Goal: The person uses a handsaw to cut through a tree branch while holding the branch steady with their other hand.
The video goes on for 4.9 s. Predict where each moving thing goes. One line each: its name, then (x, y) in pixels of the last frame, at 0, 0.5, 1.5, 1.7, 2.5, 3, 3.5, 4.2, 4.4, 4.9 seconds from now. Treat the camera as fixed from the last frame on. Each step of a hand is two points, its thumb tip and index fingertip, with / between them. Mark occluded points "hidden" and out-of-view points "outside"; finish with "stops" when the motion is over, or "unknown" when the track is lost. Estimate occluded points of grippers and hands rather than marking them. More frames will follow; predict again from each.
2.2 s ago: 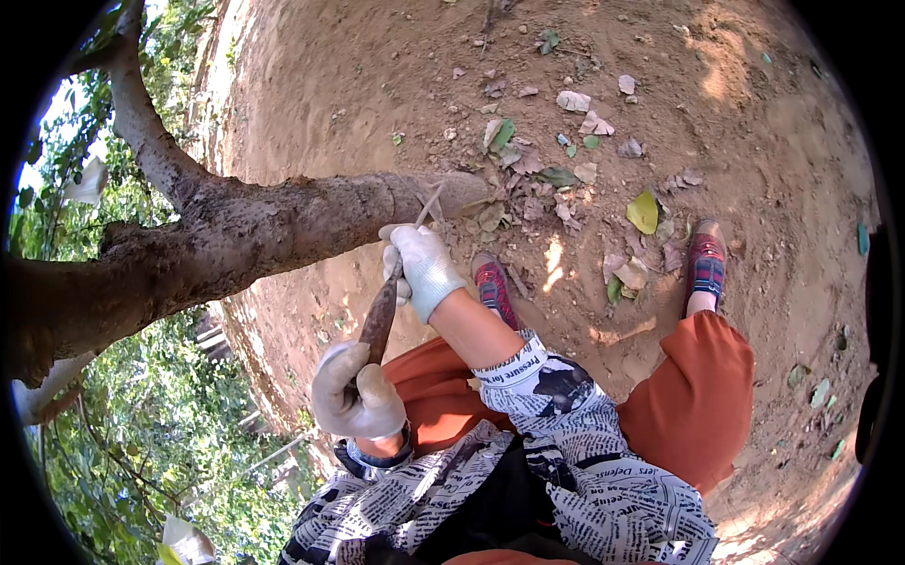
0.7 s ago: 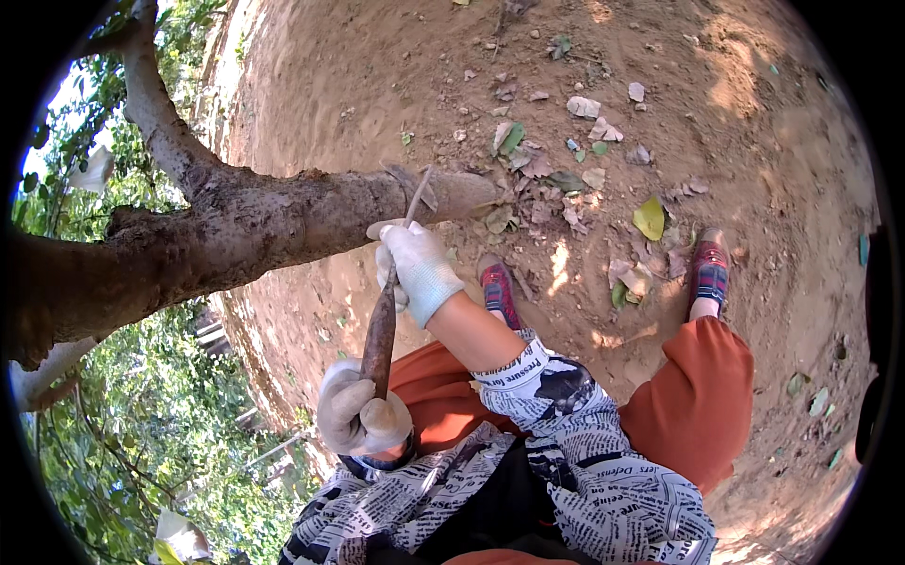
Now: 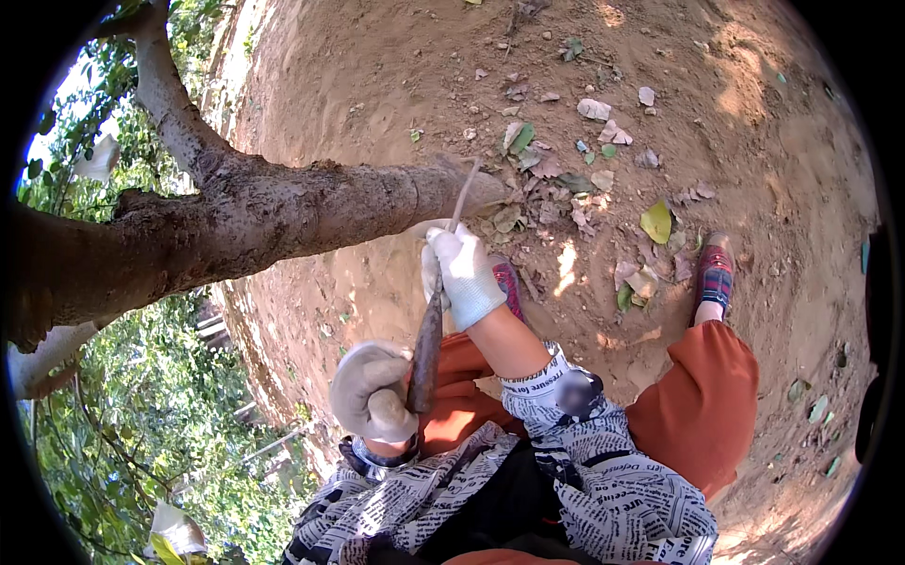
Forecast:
metal bark scraper with wooden handle: (445, 261) (482, 227) (444, 248) (460, 247) (461, 239) (464, 244) (447, 226) (458, 227) (442, 226) (430, 234)
left hand: (385, 384)/(395, 366) (483, 325)/(467, 293) (608, 387)/(618, 370) (606, 391)/(616, 374) (605, 390)/(619, 372) (601, 388)/(620, 372) (604, 385)/(623, 377) (604, 386)/(622, 375) (601, 391)/(604, 382) (599, 390)/(597, 383)
right hand: (432, 234)/(422, 236) (468, 228)/(464, 224) (454, 274)/(445, 286) (468, 275)/(463, 277) (470, 267)/(470, 267) (470, 272)/(473, 272) (452, 257)/(455, 256) (467, 256)/(472, 253) (457, 254)/(459, 246) (450, 255)/(453, 241)

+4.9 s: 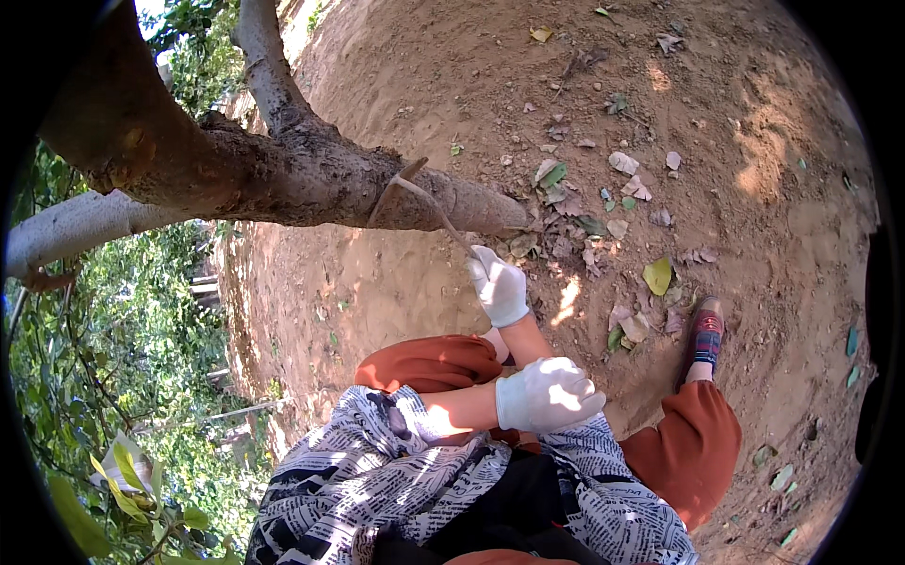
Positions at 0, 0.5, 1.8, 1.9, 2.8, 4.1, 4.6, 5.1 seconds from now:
metal bark scraper with wooden handle: (460, 239) (466, 235) (462, 243) (453, 244) (473, 231) (473, 227) (484, 229) (460, 222)
right hand: (473, 262)/(478, 250) (480, 261)/(485, 252) (481, 267)/(486, 261) (472, 264)/(478, 256) (481, 257)/(484, 254) (479, 253)/(481, 248) (489, 258)/(494, 252) (463, 246)/(467, 237)

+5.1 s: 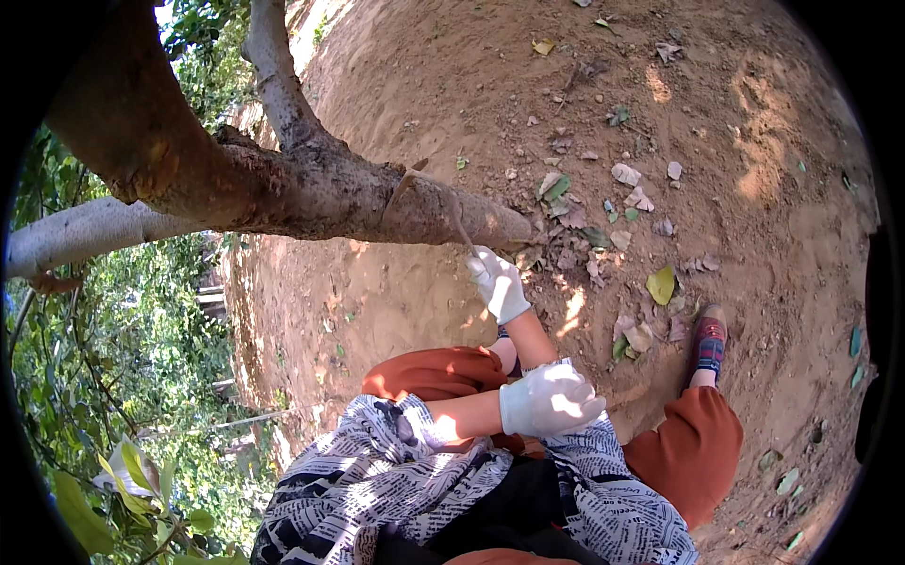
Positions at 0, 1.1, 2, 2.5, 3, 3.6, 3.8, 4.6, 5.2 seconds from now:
right hand: (469, 260)/(472, 250) (474, 263)/(482, 264) (481, 260)/(491, 259) (475, 255)/(482, 258) (475, 256)/(482, 259) (479, 260)/(485, 262) (479, 259)/(486, 260) (485, 257)/(495, 259) (491, 260)/(499, 263)

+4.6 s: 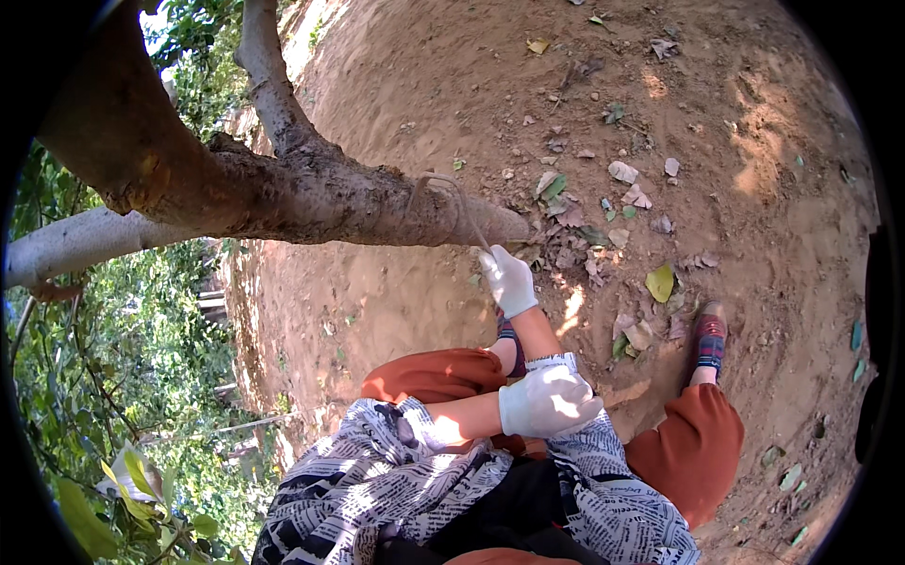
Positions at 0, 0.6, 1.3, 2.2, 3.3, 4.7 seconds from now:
metal bark scraper with wooden handle: (477, 232) (478, 236) (493, 239) (439, 232) (442, 229) (438, 237)
right hand: (481, 258)/(491, 260) (487, 262)/(495, 263) (498, 263)/(505, 266) (447, 263)/(455, 264) (457, 260)/(465, 260) (457, 263)/(471, 261)

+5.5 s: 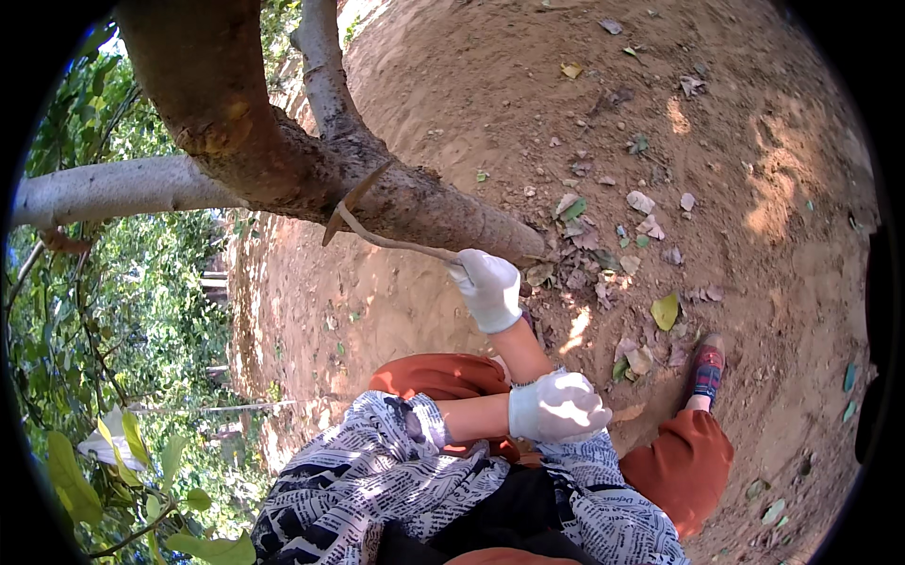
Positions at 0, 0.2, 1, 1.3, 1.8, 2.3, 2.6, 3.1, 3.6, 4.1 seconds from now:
metal bark scraper with wooden handle: (428, 251) (468, 245) (435, 243) (476, 245) (520, 253) (524, 234) (470, 242) (427, 190) (432, 200) (434, 208)
left hand: (587, 429)/(607, 417) (592, 425)/(600, 414) (590, 432)/(602, 417) (589, 435)/(602, 423) (581, 435)/(595, 420) (364, 333)/(355, 306) (170, 117)/(200, 75) (204, 98)/(242, 57) (201, 105)/(242, 68) (204, 98)/(244, 59)
right hand: (451, 266)/(462, 263) (482, 272)/(490, 270) (460, 261)/(474, 260) (490, 265)/(507, 269) (531, 271)/(541, 274) (515, 269)/(522, 264) (482, 280)/(487, 274) (431, 226)/(422, 256) (435, 231)/(440, 249) (437, 237)/(442, 235)

